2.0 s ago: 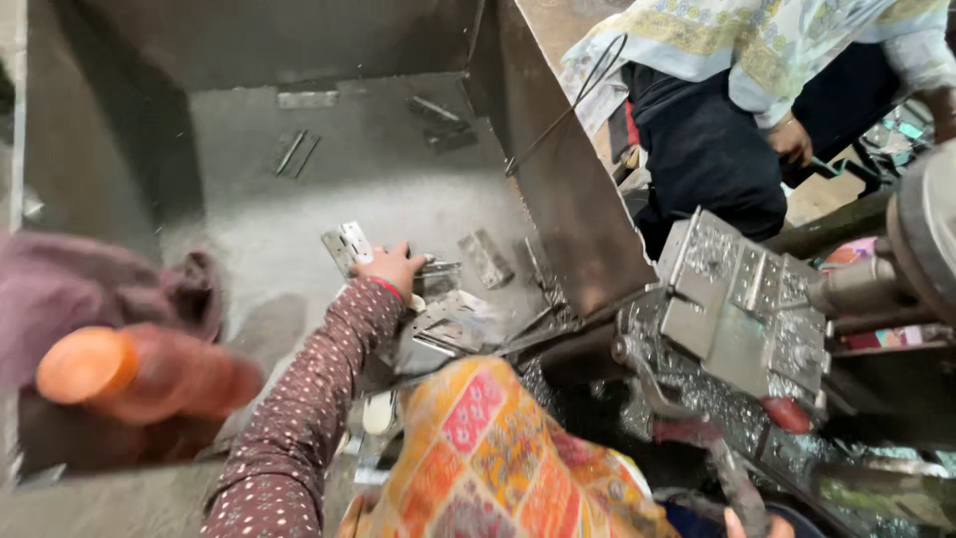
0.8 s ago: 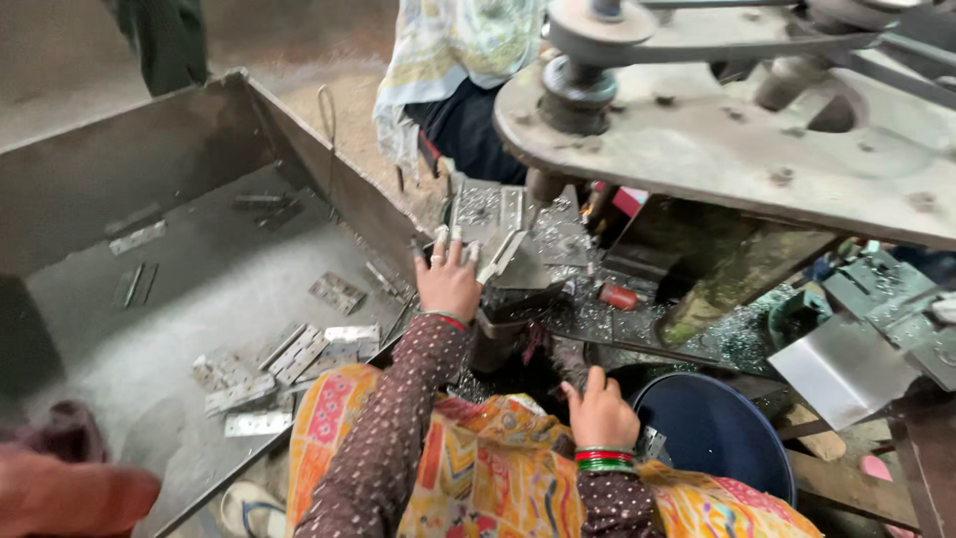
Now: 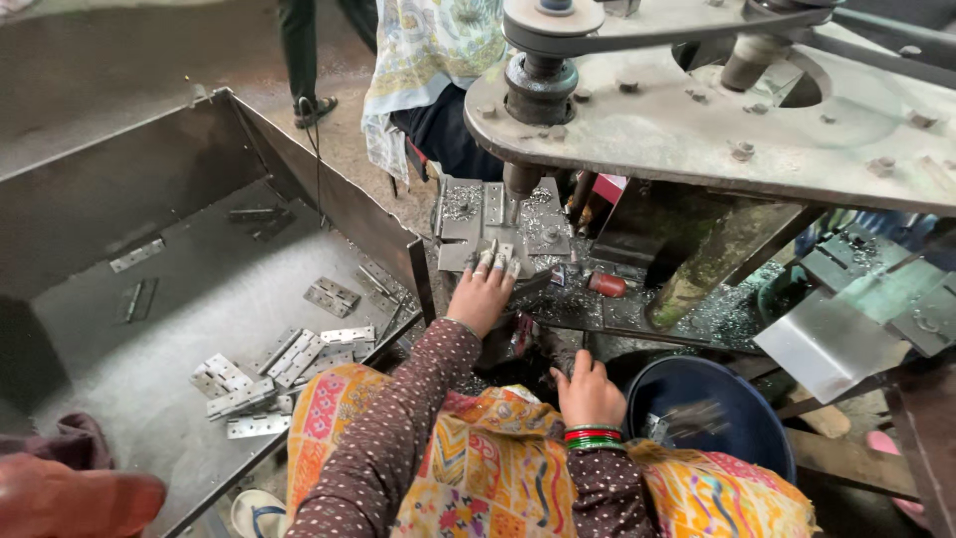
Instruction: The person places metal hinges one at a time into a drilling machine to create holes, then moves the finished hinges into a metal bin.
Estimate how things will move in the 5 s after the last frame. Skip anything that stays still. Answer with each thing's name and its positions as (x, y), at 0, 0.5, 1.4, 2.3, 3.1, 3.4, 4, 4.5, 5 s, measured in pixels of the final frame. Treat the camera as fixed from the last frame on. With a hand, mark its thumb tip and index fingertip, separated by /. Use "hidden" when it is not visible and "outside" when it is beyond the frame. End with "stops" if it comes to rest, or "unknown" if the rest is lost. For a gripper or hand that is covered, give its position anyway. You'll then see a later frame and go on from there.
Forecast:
steel hinge: (499, 254) (477, 240) (497, 238) (494, 233) (492, 213) (491, 212) (493, 211) (492, 242) (489, 252)
left hand: (500, 289)/(506, 263) (478, 287)/(487, 259) (509, 260)/(494, 248) (499, 260)/(492, 253) (492, 241)/(490, 240) (492, 250)/(489, 250) (499, 251)/(494, 246) (506, 262)/(502, 251) (504, 281)/(486, 245)
right hand: (554, 371)/(582, 363) (554, 368)/(584, 358) (554, 369)/(583, 361) (553, 416)/(586, 380) (552, 405)/(584, 370) (551, 413)/(584, 378) (566, 385)/(587, 365) (572, 376)/(583, 354) (562, 382)/(580, 360)

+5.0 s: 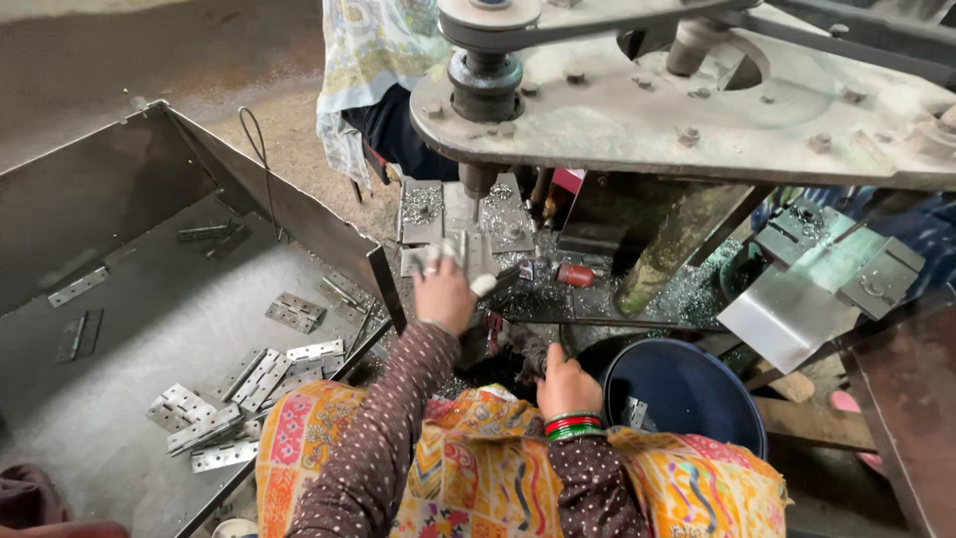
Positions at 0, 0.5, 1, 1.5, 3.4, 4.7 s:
steel hinge: (460, 251) (463, 227) (466, 224) (462, 209) hidden hidden
steel hinge: (263, 381) (263, 381) (263, 381) (263, 381) hidden (485, 260)
cloth-wrapped drill lever: (533, 345) (528, 362) (526, 371) (523, 365) hidden (551, 363)
left hand: (476, 280)/(457, 245) (472, 253)/(461, 249) (466, 255)/(464, 255) (462, 249)/(459, 248) (545, 293)/(541, 267) (497, 299)/(481, 270)
right hand: (539, 378)/(556, 354) (529, 421)/(561, 372) (527, 426)/(560, 378) (529, 416)/(559, 370) (657, 412)/(664, 418) (556, 389)/(579, 364)

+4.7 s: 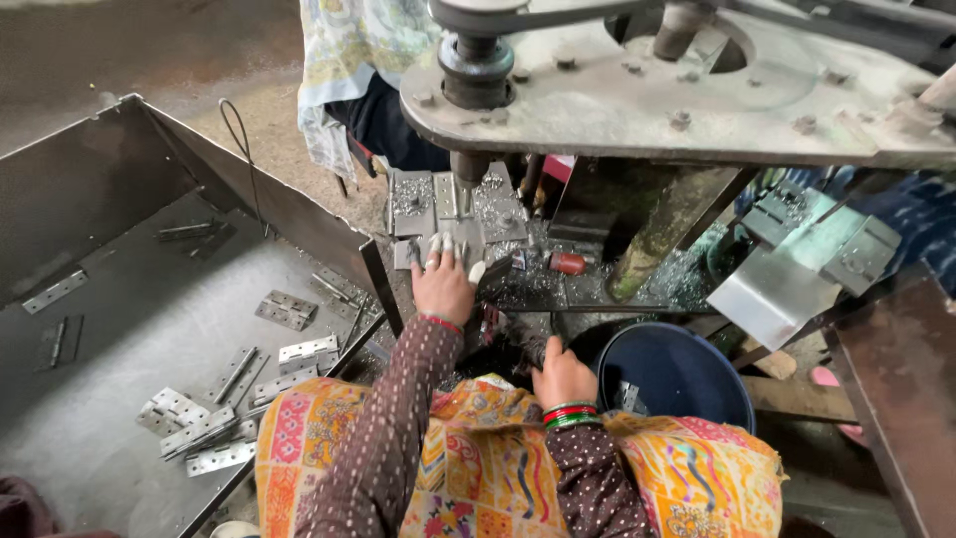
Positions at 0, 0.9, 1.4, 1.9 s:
steel hinge: (456, 242) (449, 224) (448, 226) (453, 219)
left hand: (473, 283)/(456, 255) (462, 250)/(456, 243) (457, 256)/(453, 252) (459, 246)/(455, 239)
right hand: (533, 368)/(554, 344) (530, 371)/(555, 352) (527, 396)/(554, 366) (524, 392)/(556, 357)

